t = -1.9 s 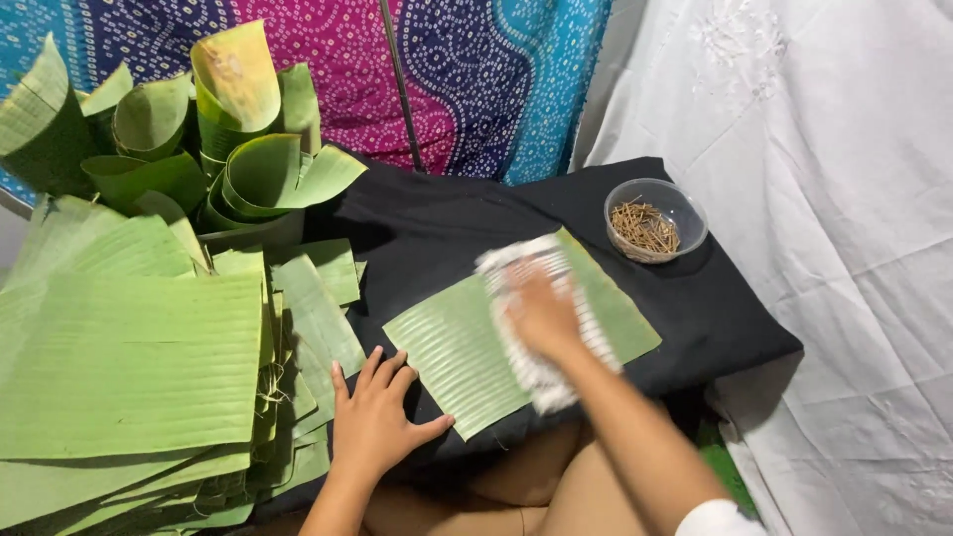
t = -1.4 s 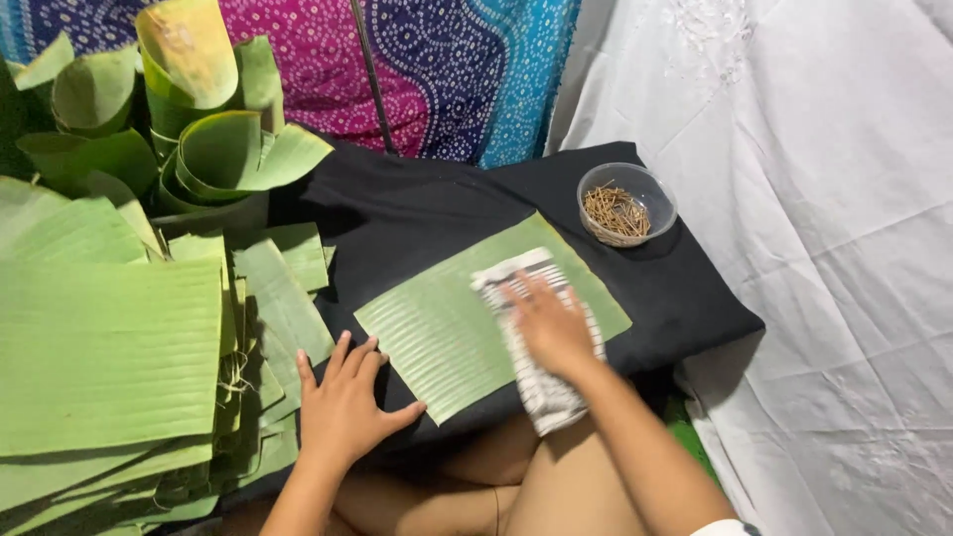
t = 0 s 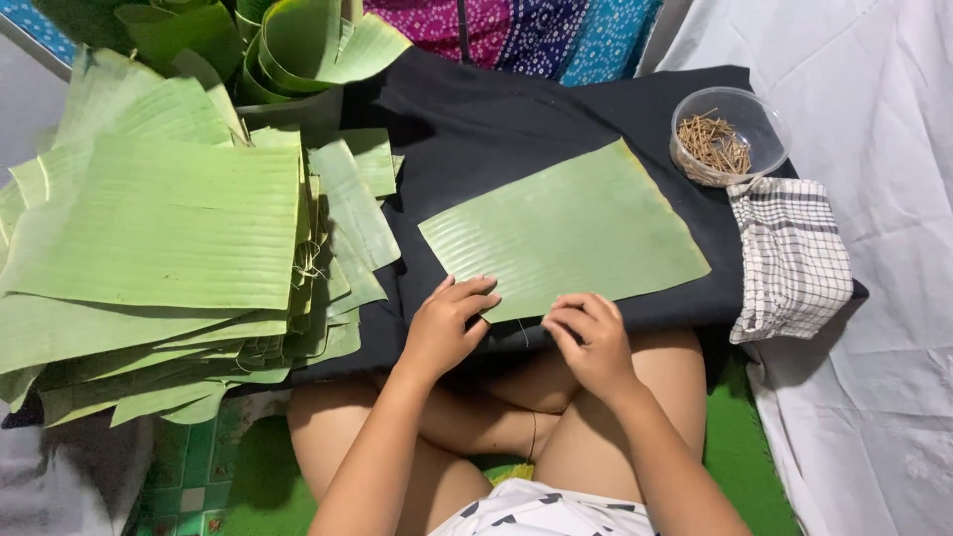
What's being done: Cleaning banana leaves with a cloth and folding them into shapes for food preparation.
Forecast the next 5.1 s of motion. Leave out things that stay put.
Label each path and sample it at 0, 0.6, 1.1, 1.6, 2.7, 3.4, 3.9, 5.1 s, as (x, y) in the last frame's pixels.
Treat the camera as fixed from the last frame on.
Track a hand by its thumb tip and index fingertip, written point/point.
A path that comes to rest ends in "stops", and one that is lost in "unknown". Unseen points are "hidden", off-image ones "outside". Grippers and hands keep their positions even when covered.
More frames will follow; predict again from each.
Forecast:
banana leaf piece with a yellow edge: (566, 238) (569, 239) (564, 237) (558, 252) (547, 289) (554, 285) stops
left hand: (487, 319)/(496, 301) (484, 322)/(495, 304) (482, 320)/(490, 301) (466, 317)/(484, 306) (444, 282)/(432, 237) (525, 301)/(515, 264) (522, 301)/(512, 262) (522, 295)/(511, 257)
right hand: (543, 322)/(548, 320) (504, 328)/(501, 311) (524, 356)/(525, 369) (579, 292)/(574, 288) (648, 298)/(634, 315) (734, 313)/(705, 318) (654, 331)/(646, 330) (662, 332)/(641, 341)

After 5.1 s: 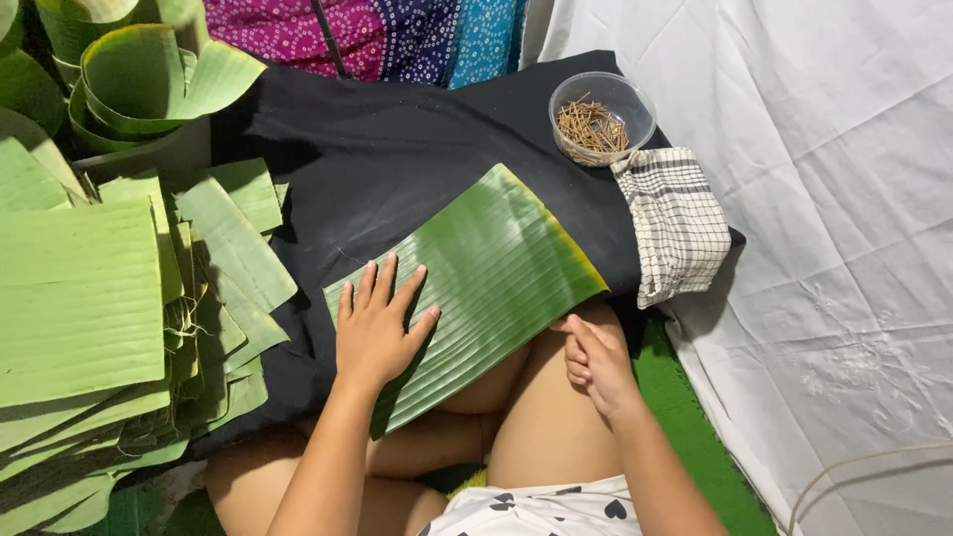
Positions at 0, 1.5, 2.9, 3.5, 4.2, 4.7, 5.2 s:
banana leaf piece with a yellow edge: (466, 289) (467, 290) (465, 293) (467, 293) (459, 296) (386, 202) (422, 263)
left hand: (435, 309)/(420, 272) (437, 311)/(422, 275) (435, 311)/(420, 275) (433, 313)/(418, 276) (386, 412)/(404, 369) (336, 371)/(324, 334) (361, 364)/(355, 335)
right hand: (577, 317)/(562, 329) (554, 327)/(544, 331) (585, 307)/(581, 311) (619, 319)/(610, 333) (627, 314)/(625, 311) (616, 355)/(605, 364) (563, 342)/(542, 334)

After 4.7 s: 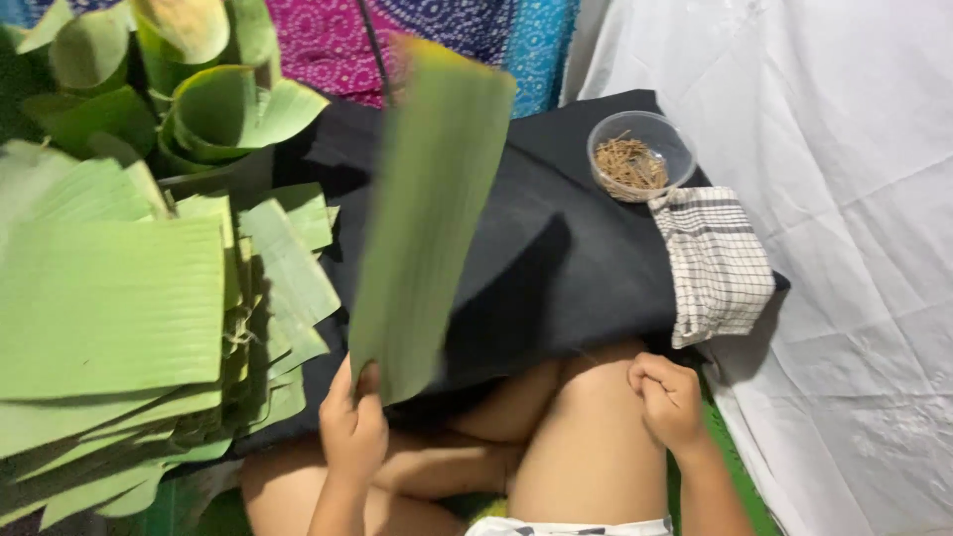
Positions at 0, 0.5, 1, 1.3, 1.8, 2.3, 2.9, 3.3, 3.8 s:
banana leaf piece with a yellow edge: (429, 223) (459, 282) (459, 275) (470, 274) (454, 275) (450, 274) (479, 285) (467, 363) (468, 345)
left hand: (373, 381)/(365, 344) (396, 376)/(392, 348) (396, 374)/(392, 345) (398, 379)/(396, 351) (391, 389)/(384, 358) (393, 397)/(391, 361) (383, 441)/(387, 383) (319, 464)/(328, 427) (355, 418)/(354, 385)
right hand: (649, 385)/(637, 393) (594, 369)/(574, 358) (592, 366)/(587, 353) (584, 375)/(581, 362) (555, 386)/(555, 355) (597, 370)/(572, 416) (683, 227)/(579, 295) (576, 260)/(602, 316) (514, 348)/(518, 339)

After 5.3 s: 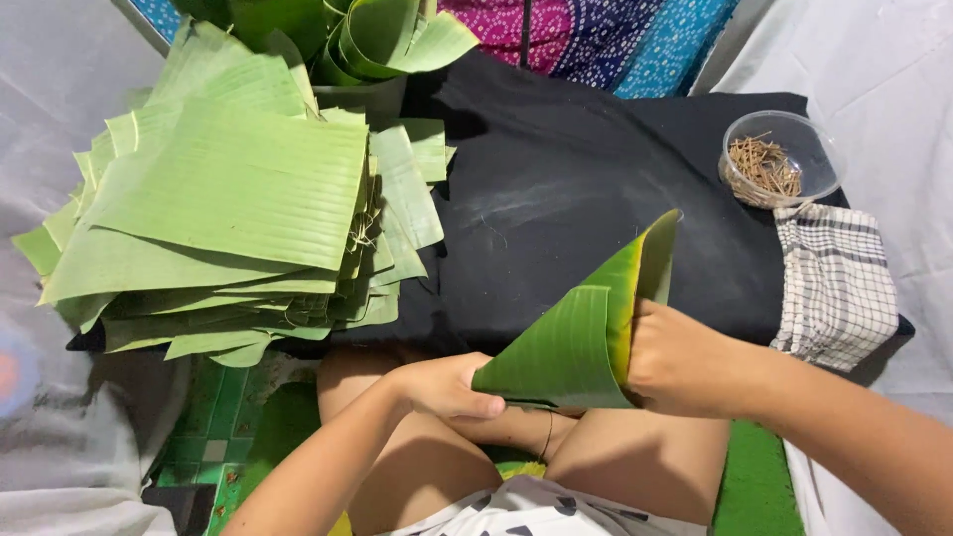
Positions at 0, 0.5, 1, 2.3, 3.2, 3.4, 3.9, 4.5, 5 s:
banana leaf piece with a yellow edge: (581, 333) (512, 267) (556, 249) (567, 111) (577, 108) stops
left hand: (512, 408)/(483, 411) (459, 324)/(507, 363) (503, 309)/(553, 332) (559, 145)/(587, 149) (572, 144)/(594, 150) stops
right hand: (626, 357)/(621, 367) (691, 225)/(678, 224) (541, 311)/(541, 265) (717, 146)/(712, 137) (746, 161)/(750, 165) (735, 154)/(750, 141) (740, 174)/(727, 179) (737, 178)/(730, 164) (752, 143)/(754, 141)

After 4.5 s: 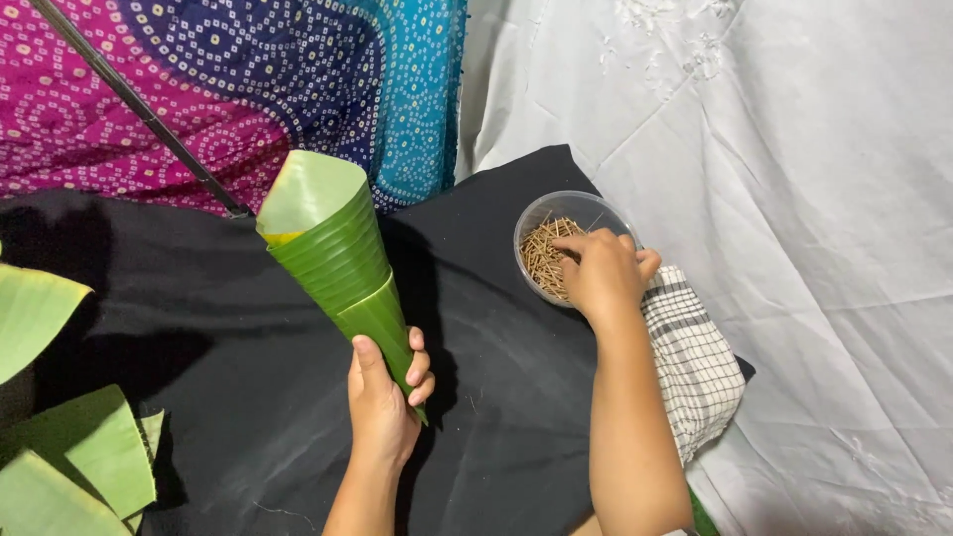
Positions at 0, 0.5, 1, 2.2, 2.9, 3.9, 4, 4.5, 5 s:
banana leaf piece with a yellow edge: (338, 264) (334, 268) (341, 264) (360, 248) (362, 254) (381, 259) (384, 261) (396, 262) (399, 267)
small wooden pin: hidden (558, 227) (555, 231) (425, 324) (421, 322) (436, 310) (437, 309) (440, 317) (435, 318)
left hand: (351, 334)/(393, 307) (349, 337)/(391, 309) (354, 332)/(396, 309) (375, 332)/(403, 310) (373, 334)/(405, 311) (371, 326)/(415, 322) (375, 326)/(415, 321) (396, 339)/(423, 312) (398, 337)/(425, 308)
right hand: (570, 265)/(557, 248) (571, 236)/(573, 229) (575, 227)/(577, 220) (444, 323)/(453, 325) (437, 319)/(448, 321) (448, 296)/(446, 305) stops

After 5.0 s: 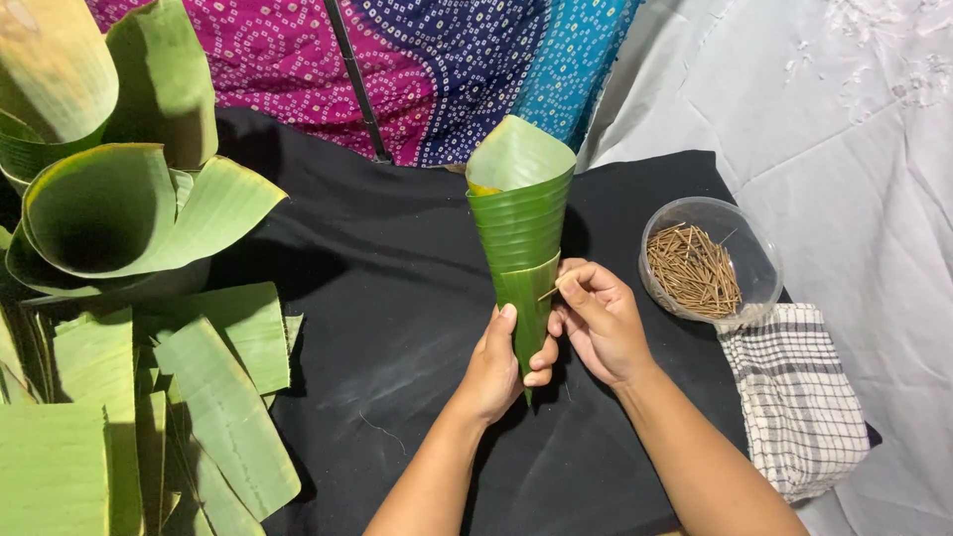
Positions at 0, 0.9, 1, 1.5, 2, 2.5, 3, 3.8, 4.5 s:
banana leaf piece with a yellow edge: (521, 238) (522, 243) (521, 243) (525, 242) (528, 253) (527, 252) (530, 247) (544, 230) (592, 263)
left hand: (508, 304)/(536, 283) (502, 297)/(545, 310) (503, 298)/(546, 311) (511, 304)/(545, 290) (521, 317)/(541, 291) (522, 317)/(538, 294) (520, 312)/(540, 283) (534, 307)/(553, 304) (543, 345)/(522, 303)
right hand: (564, 278)/(560, 285) (557, 287)/(555, 293) (557, 287)/(555, 293) (563, 283)/(559, 295) (563, 282)/(566, 296) (554, 288)/(563, 304) (559, 285)/(562, 297) (563, 297)/(551, 256) (519, 357)/(533, 297)

